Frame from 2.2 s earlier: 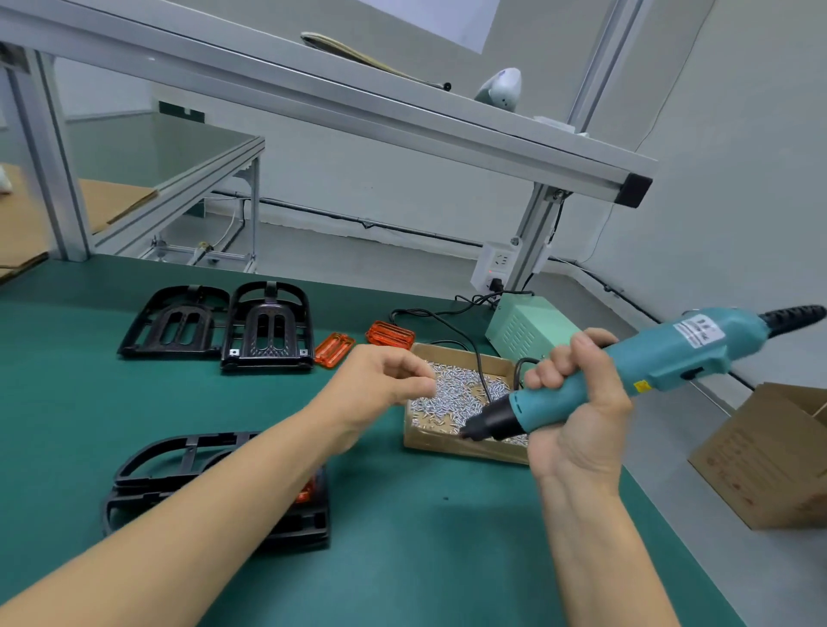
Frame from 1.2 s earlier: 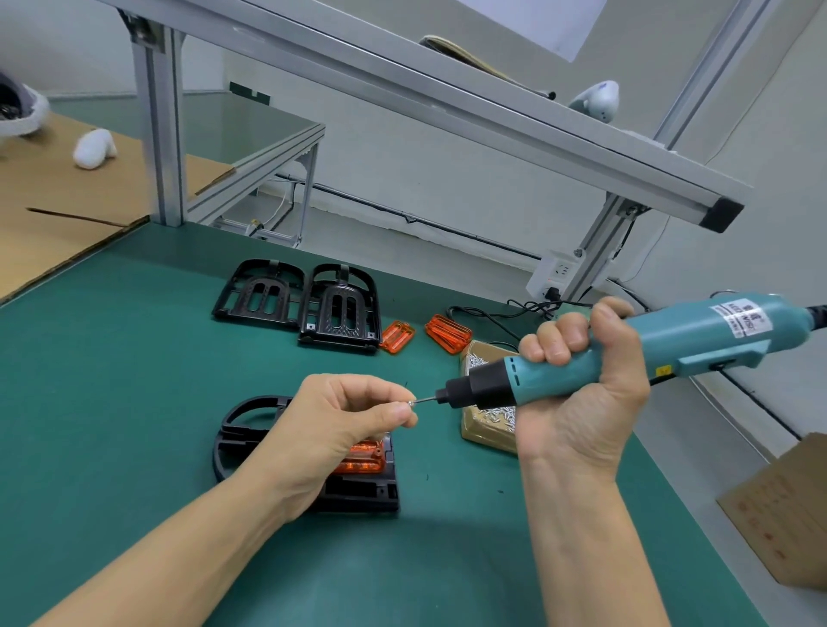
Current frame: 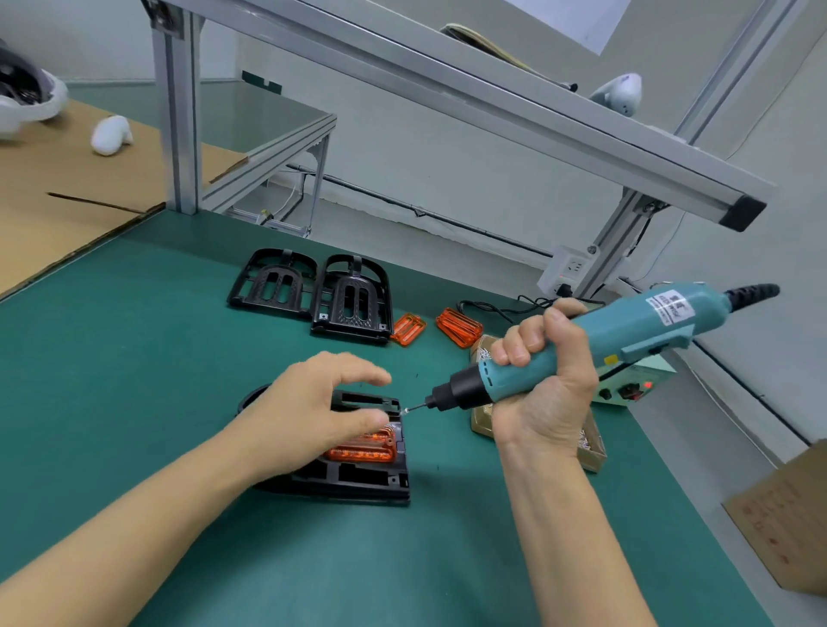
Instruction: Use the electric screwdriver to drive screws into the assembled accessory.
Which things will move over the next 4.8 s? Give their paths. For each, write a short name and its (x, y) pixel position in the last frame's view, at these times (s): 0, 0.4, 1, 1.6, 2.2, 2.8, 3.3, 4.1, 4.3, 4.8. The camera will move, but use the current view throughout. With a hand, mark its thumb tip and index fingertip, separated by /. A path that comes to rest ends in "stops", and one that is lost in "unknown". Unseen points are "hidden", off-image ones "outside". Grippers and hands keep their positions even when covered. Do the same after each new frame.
teal electric screwdriver: (584, 346) (528, 340) (500, 324) (484, 318) (485, 323) (664, 341) (694, 374) (687, 378) stops
small silver screw: (404, 411) (395, 433) (387, 437) (384, 436) (385, 439) hidden hidden hidden hidden hidden
left hand: (396, 416)/(401, 381) (380, 499)/(394, 448) (379, 493)/(397, 444) (379, 495)/(397, 446) (379, 495)/(398, 449) (461, 388)/(462, 386) (496, 396)/(504, 403) (501, 394)/(498, 402) (504, 399)/(500, 407) (510, 403)/(512, 411)
right hand: (538, 315)/(556, 310) (474, 327)/(490, 316) (440, 321)/(454, 309) (426, 324)/(448, 306) (422, 336)/(441, 310) (594, 317)/(623, 319) (632, 347)/(662, 352) (625, 350)/(653, 357) stops

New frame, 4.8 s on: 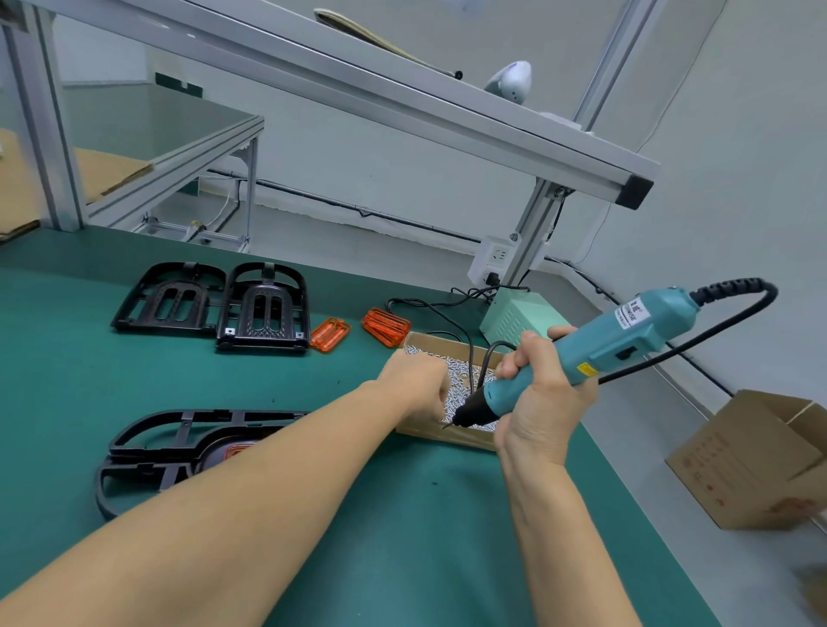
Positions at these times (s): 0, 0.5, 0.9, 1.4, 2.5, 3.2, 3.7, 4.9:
teal electric screwdriver: (579, 356) (579, 359) (572, 354) (511, 336) (485, 326) stops
small silver screw: hidden hidden (419, 373) (316, 399) (293, 408) (293, 406) (291, 410) (286, 411)
left hand: (436, 399)/(438, 407) (440, 401)/(435, 405) (420, 384)/(422, 374) (309, 407)/(322, 404) (289, 414)/(302, 413) (291, 415)/(303, 417) (289, 417)/(301, 421) (282, 419)/(296, 415)
right hand: (522, 336)/(547, 339) (523, 337)/(548, 340) (515, 328)/(538, 335) (467, 302)/(490, 308) (433, 299)/(456, 297) (425, 296)/(451, 292) (424, 299)/(446, 295) (422, 301)/(444, 296)

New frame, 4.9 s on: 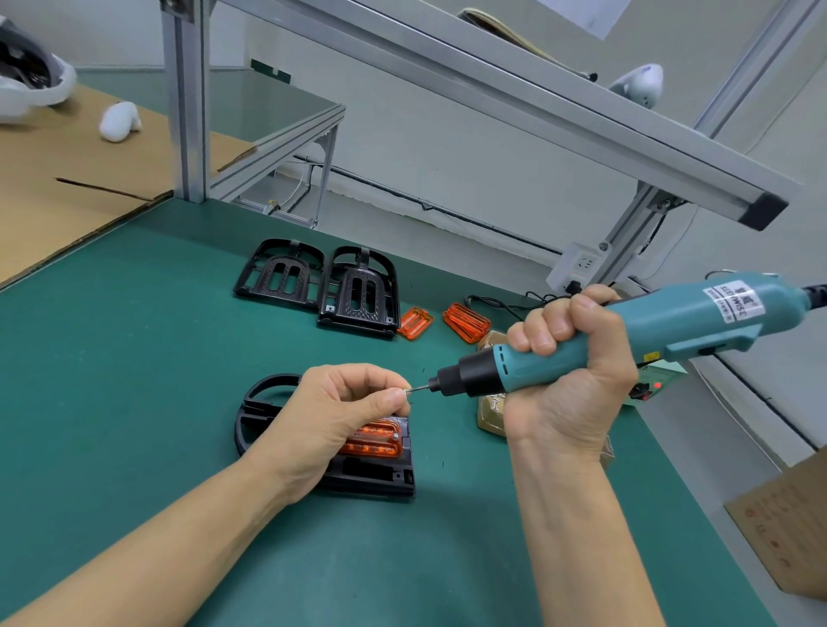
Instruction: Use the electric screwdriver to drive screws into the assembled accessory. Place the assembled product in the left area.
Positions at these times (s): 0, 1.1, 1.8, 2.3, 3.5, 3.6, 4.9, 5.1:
teal electric screwdriver: (623, 335) (522, 332) (451, 316) (416, 290) (505, 370) (493, 398) (480, 476) (480, 476)
black pedal with orange reflector: (331, 437) (335, 442) (334, 443) (334, 443) (334, 440) (334, 440) (341, 390) (314, 328)
small silver screw: (408, 390) (355, 412) (330, 425) (326, 422) hidden hidden hidden hidden
left hand: (406, 397)/(416, 396) (345, 487)/(354, 378) (342, 486)/(354, 383) (340, 490)/(354, 384) (336, 492)/(354, 384) (335, 492)/(355, 386) (265, 401)/(336, 297) (264, 349)/(219, 253)
right hand: (562, 304)/(586, 302) (473, 316)/(495, 309) (406, 315)/(427, 307) (368, 311)/(384, 282) (483, 342)/(492, 350) (463, 375)/(478, 379) (374, 377)/(365, 330) (357, 342)/(358, 297)

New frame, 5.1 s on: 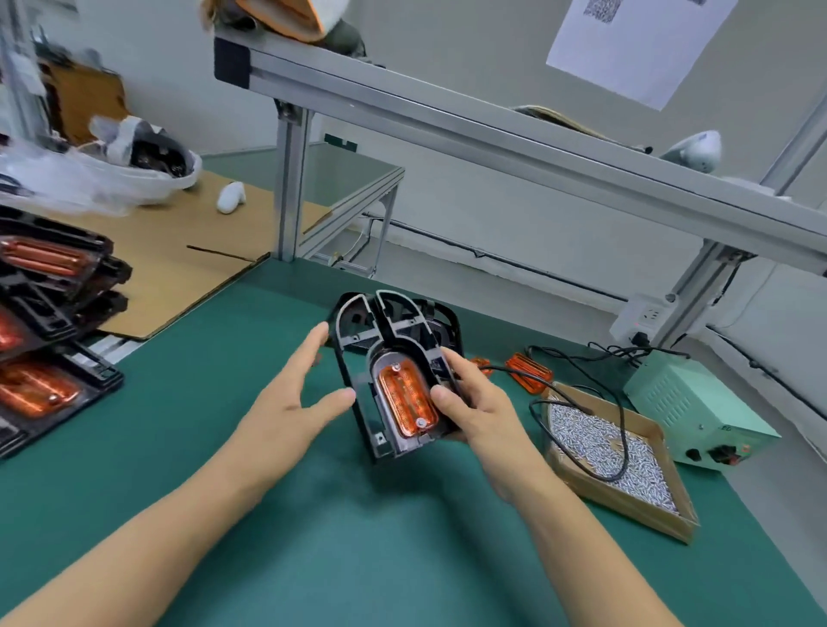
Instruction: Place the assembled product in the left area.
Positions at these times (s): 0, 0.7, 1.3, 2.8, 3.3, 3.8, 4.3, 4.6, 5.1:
black pedal with orange reflector: (394, 375) (237, 344) outside outside outside outside outside outside hidden
left hand: (355, 393)/(324, 311) (217, 368)/(201, 318) outside outside outside outside (52, 285)/(25, 235) (246, 310)/(238, 269) (353, 377)/(345, 341)
right hand: (430, 389)/(433, 348) (274, 357)/(284, 319) (59, 265)/(35, 241) outside outside outside (111, 301)/(136, 270) (263, 334)/(285, 303) (407, 367)/(421, 328)

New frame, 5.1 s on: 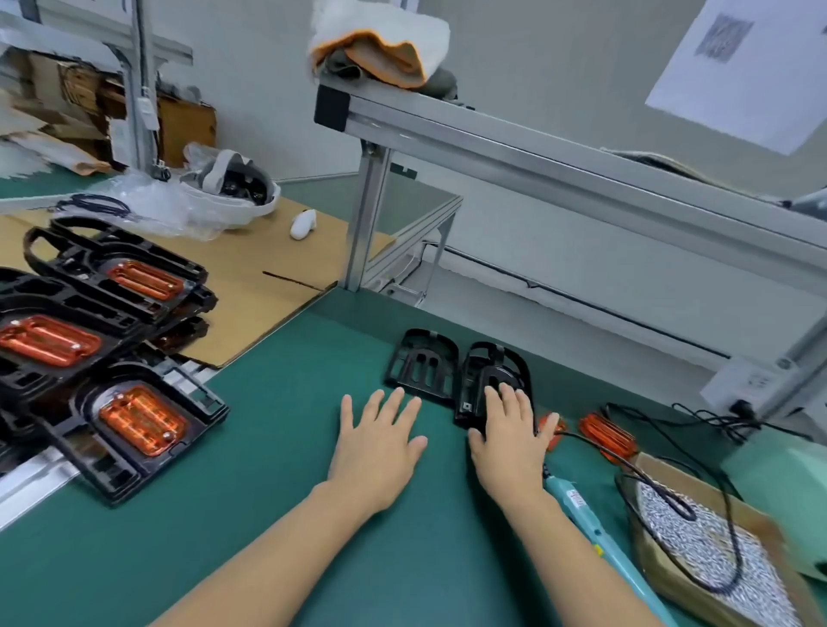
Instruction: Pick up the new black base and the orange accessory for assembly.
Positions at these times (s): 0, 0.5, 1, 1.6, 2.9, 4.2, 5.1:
black plastic pedal base: (494, 384) (494, 389) (491, 395) (483, 421) (460, 554) (460, 554) (451, 550)
orange reflector: (553, 430) hidden hidden hidden (559, 390) (543, 460) (480, 537)
left hand: (420, 428)/(413, 387) (418, 429)/(408, 396) (416, 432)/(416, 400) (477, 379)/(480, 349) (483, 440)/(502, 420) (513, 465)/(519, 437) (449, 479)/(472, 477)
right hand: (476, 421)/(492, 378) (494, 427)/(491, 405) (497, 413)/(499, 396) (522, 407)/(518, 409) (577, 390)/(575, 386) (555, 449)/(553, 428) (499, 526)/(494, 514)

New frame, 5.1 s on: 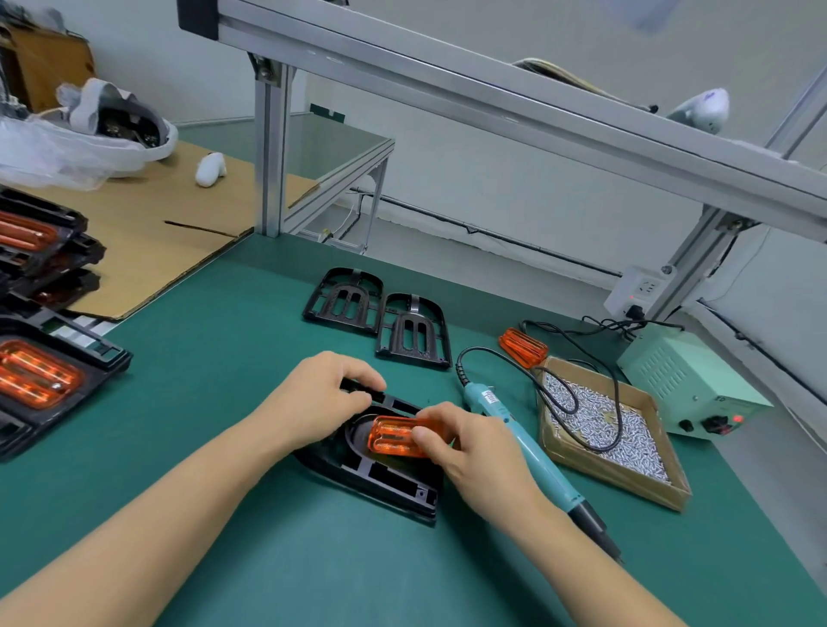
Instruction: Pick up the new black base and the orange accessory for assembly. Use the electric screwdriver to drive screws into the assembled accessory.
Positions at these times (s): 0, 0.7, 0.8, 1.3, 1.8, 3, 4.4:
teal electric screwdriver: (532, 463) (532, 463) (532, 463) (555, 467) (611, 427) (819, 405) (711, 344)
black plastic pedal base: (375, 452) (368, 438) (368, 436) (382, 447) (399, 463) (411, 458) (411, 458)
orange reflector: (399, 437) (421, 448) stops
left hand: (367, 393)/(389, 387) (380, 403)/(371, 382) (377, 403)/(369, 381) (417, 433)/(412, 388) (419, 409)/(432, 404) (557, 402)/(565, 417) (467, 401)/(468, 380)
right hand: (415, 424)/(412, 417) (439, 417)/(447, 412) (475, 427)/(486, 396) (509, 467)/(529, 432) (538, 427)/(538, 399) (682, 371)/(709, 369) (630, 300)/(654, 310)

